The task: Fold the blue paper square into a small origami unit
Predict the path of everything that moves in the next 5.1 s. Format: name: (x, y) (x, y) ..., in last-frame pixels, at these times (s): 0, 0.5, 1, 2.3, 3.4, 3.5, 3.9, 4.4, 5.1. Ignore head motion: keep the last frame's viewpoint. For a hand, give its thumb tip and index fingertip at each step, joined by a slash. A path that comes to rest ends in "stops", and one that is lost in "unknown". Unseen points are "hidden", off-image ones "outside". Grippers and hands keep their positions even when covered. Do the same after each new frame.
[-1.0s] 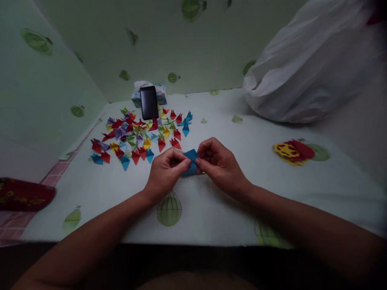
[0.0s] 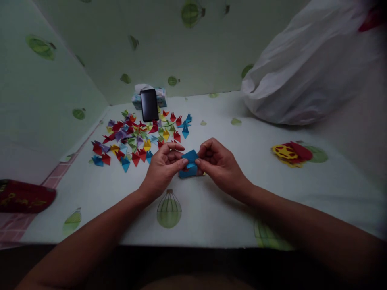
left hand: (191, 161)/(182, 150) (191, 162)/(181, 151) (192, 162)/(183, 152) (192, 163)/(185, 164) (188, 159)/(186, 154) (187, 158)/(185, 156) (189, 160)/(190, 158) (193, 168)/(194, 157) (192, 162)/(189, 161)
right hand: (194, 162)/(203, 158) (195, 160)/(202, 155) (195, 163)/(199, 154) (193, 166)/(188, 152) (193, 161)/(192, 152) (192, 161)/(192, 156) (193, 160)/(193, 162) (197, 155)/(198, 157) (196, 157)/(197, 158)

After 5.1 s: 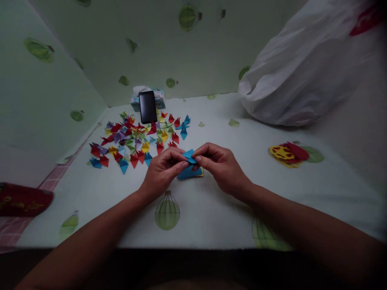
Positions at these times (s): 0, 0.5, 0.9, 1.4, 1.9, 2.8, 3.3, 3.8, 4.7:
left hand: (189, 163)/(186, 162) (189, 164)/(186, 165) (189, 161)/(181, 156) (188, 162)/(183, 160) (188, 160)/(187, 162) (191, 164)/(185, 161) (188, 163)/(177, 156) (190, 165)/(179, 157) (193, 161)/(190, 164)
right hand: (193, 158)/(194, 159) (190, 162)/(193, 164) (191, 165)/(191, 168) (191, 163)/(195, 166) (193, 160)/(198, 164) (192, 161)/(197, 165) (190, 161)/(193, 154) (189, 161)/(190, 158) (191, 158)/(199, 164)

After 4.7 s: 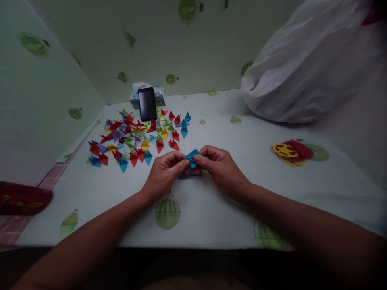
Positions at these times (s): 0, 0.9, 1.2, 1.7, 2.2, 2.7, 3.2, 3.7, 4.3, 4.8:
blue origami paper: (192, 158) (190, 163) stops
left hand: (194, 160)/(190, 163) (192, 161)/(186, 164) (191, 161)/(186, 165) (192, 158)/(185, 166) (191, 158)/(185, 167) (190, 159)/(184, 168) (187, 156)/(182, 169) (191, 166)/(196, 158) (192, 163)/(186, 158) (188, 161)/(184, 158)
right hand: (192, 157)/(200, 163) (188, 162)/(197, 170) (186, 167)/(191, 171) (186, 167)/(189, 174) (186, 165)/(192, 174) (184, 169)/(190, 176) (185, 167)/(190, 176) (190, 163)/(198, 171) (191, 163)/(193, 161) (193, 164)/(192, 162)

